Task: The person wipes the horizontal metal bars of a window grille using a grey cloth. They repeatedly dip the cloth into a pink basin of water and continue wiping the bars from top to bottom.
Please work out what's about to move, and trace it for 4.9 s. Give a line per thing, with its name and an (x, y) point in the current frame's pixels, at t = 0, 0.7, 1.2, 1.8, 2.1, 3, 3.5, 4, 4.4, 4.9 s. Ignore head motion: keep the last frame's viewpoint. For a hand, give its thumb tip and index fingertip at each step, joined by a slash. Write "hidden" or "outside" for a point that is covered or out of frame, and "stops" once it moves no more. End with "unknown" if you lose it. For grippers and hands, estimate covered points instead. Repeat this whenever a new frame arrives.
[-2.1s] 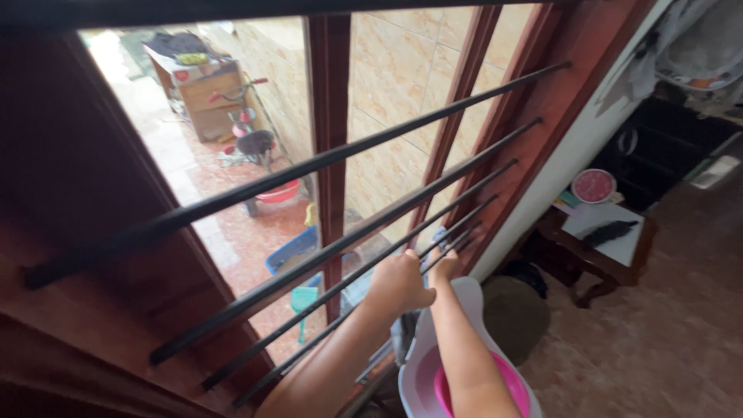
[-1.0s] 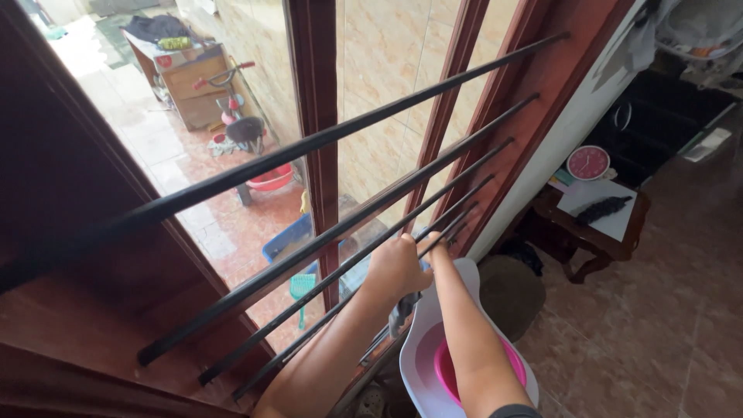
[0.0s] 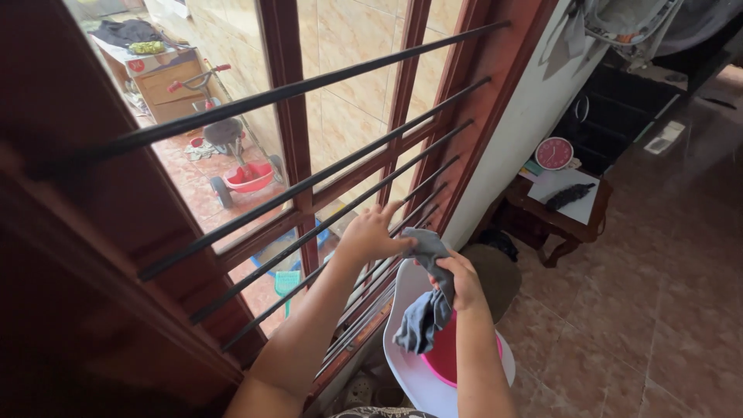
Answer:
grey cloth: (430, 296) (392, 251) (406, 274) (392, 285) (374, 274) (419, 235) (395, 242) (378, 269) (374, 272) (406, 239)
left hand: (416, 245)/(398, 205) (385, 208)/(377, 211) (393, 209)/(383, 217) (377, 218)/(354, 224) (381, 223)/(356, 231) (387, 230)/(360, 239) (375, 246)/(354, 238) (371, 243)/(359, 243) (368, 245)/(359, 241) (369, 252)/(359, 244)
right hand: (433, 258)/(430, 256) (384, 260)/(395, 237) (385, 225)/(397, 195) (359, 237)/(358, 219) (363, 224)/(362, 219) (404, 184)/(408, 183) (390, 185)/(394, 183) (372, 206)/(375, 210) (380, 205)/(377, 204) (399, 190)/(399, 186)

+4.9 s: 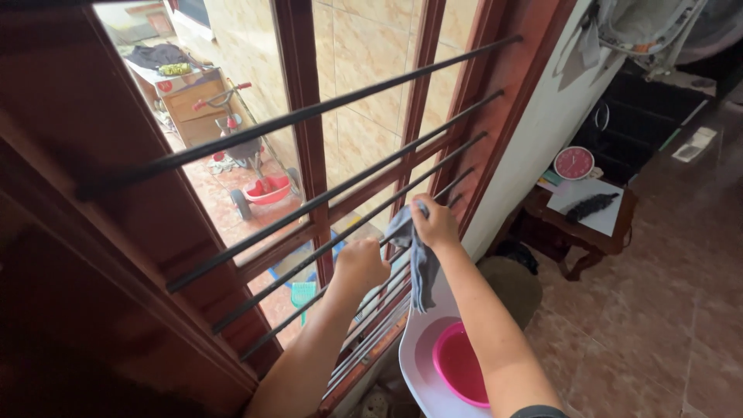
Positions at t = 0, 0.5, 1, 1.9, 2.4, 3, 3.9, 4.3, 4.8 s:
grey cloth: (418, 253) (418, 250) (431, 228) (417, 254) (406, 281) (406, 282) (398, 281) (405, 257) (427, 255)
right hand: (411, 205)/(411, 201) (421, 199)/(418, 198) (441, 182)/(439, 183) (417, 205)/(416, 204) (402, 219)/(402, 217) (396, 222)/(396, 220) (384, 233)/(386, 230) (413, 211)/(407, 209) (416, 206)/(415, 204)

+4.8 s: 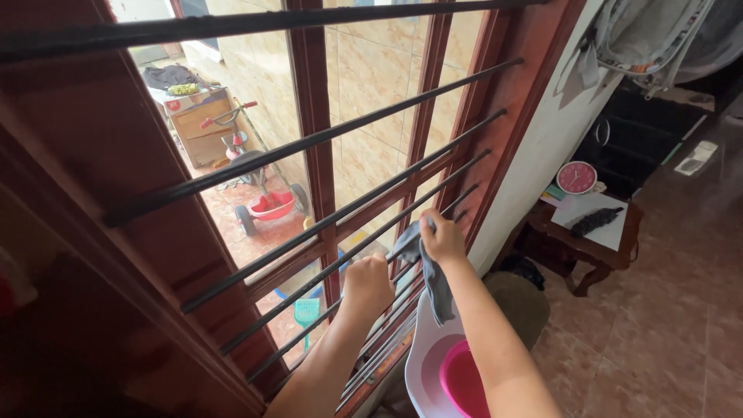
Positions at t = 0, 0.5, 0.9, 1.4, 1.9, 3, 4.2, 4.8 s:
grey cloth: (431, 269) (430, 268) (447, 247) (441, 252) (402, 300) (315, 331) (345, 366) (353, 361)
left hand: (385, 285)/(378, 274) (384, 283)/(376, 274) (379, 279)/(380, 273) (380, 281)/(381, 269) (386, 278)/(384, 266) (319, 405)/(323, 400) (349, 309)/(324, 319) (348, 302)/(326, 321)
right hand: (419, 220)/(418, 217) (427, 215)/(426, 214) (452, 192)/(451, 188) (452, 190)/(450, 190) (406, 234)/(403, 230) (307, 325)/(307, 319) (335, 290)/(342, 279) (338, 295)/(340, 282)

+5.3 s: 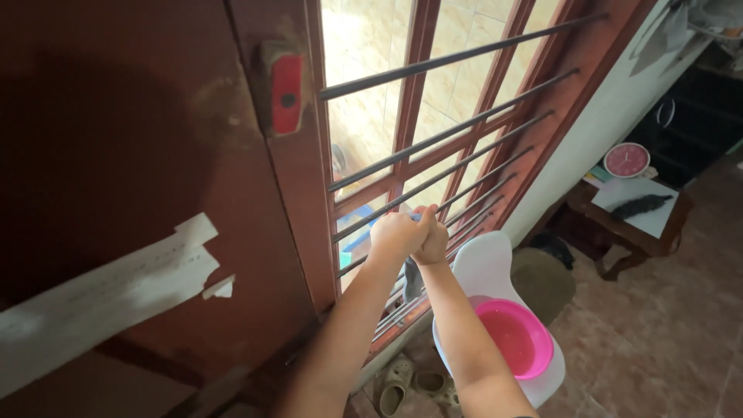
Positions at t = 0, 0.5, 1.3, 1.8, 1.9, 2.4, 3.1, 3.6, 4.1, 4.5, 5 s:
grey cloth: (412, 273) (428, 261) (438, 247) (441, 244) (446, 242) (461, 239) (459, 243) (440, 256) (440, 251) (435, 247) (443, 242)
left hand: (439, 209)/(412, 234) (437, 212)/(408, 233) (436, 243)/(406, 235) (427, 245)/(403, 239) (429, 245)/(403, 239) (428, 246)/(400, 240) (420, 240)/(406, 237) (421, 242)/(408, 235) (425, 243)/(406, 234) stops
right hand: (415, 224)/(413, 207) (431, 208)/(430, 198) (452, 189)/(448, 188) (452, 195)/(448, 192) (452, 193)/(449, 191) (463, 184)/(461, 184) (463, 182)/(461, 183) (442, 196)/(440, 194) (442, 196)/(440, 196) (442, 191)/(439, 192) (455, 187)/(452, 188)

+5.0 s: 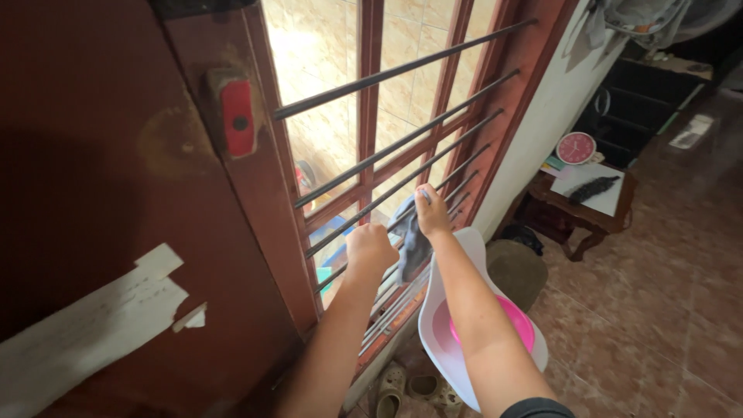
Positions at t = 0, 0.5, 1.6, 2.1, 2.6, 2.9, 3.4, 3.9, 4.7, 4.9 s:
grey cloth: (412, 244) (410, 247) (435, 224) (432, 230) (431, 230) (430, 231) (429, 233) (442, 226) (418, 248) (421, 246)
left hand: (398, 247)/(378, 243) (392, 247)/(375, 242) (414, 238)/(402, 241) (404, 238)/(402, 242) (405, 242)/(401, 241) (404, 240)/(400, 237) (407, 241)/(402, 244) (408, 238)/(400, 232) (410, 239)/(403, 239) (413, 241)/(404, 240)
right hand: (418, 190)/(415, 190) (415, 188)/(413, 190) (433, 174)/(437, 177) (433, 177)/(436, 177) (429, 180)/(433, 180) (430, 179)/(434, 180) (425, 181)/(432, 180) (430, 179)/(438, 177) (414, 195)/(417, 196) (414, 193)/(416, 192)

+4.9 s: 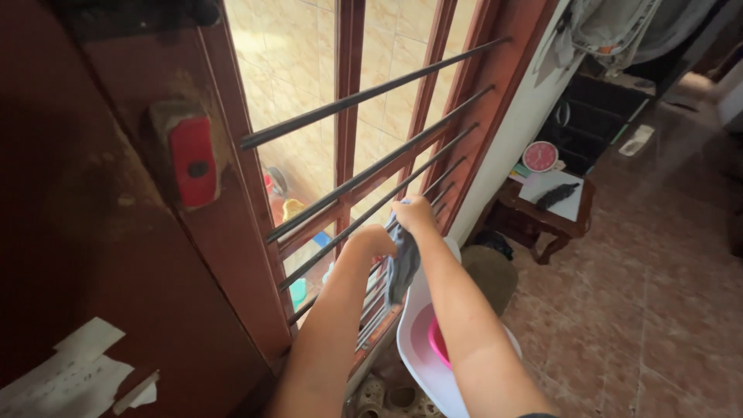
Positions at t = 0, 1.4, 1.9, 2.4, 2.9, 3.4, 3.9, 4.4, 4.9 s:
grey cloth: (402, 260) (409, 246) (392, 266) (392, 266) (391, 266) (392, 266) (403, 252) (416, 238) (431, 220)
left hand: (394, 256)/(384, 255) (384, 249)/(383, 254) (387, 253)/(383, 255) (387, 253)/(382, 254) (388, 252)/(383, 253) (389, 251)/(383, 254) (389, 256)/(383, 260) (383, 244)/(381, 244) (394, 238)/(389, 240)
right hand: (394, 207)/(395, 205) (408, 194)/(411, 191) (389, 211)/(390, 211) (388, 212)/(389, 212) (387, 210)/(389, 210) (389, 210)/(390, 211) (404, 200)/(406, 199) (417, 190)/(419, 190) (433, 176)/(432, 177)

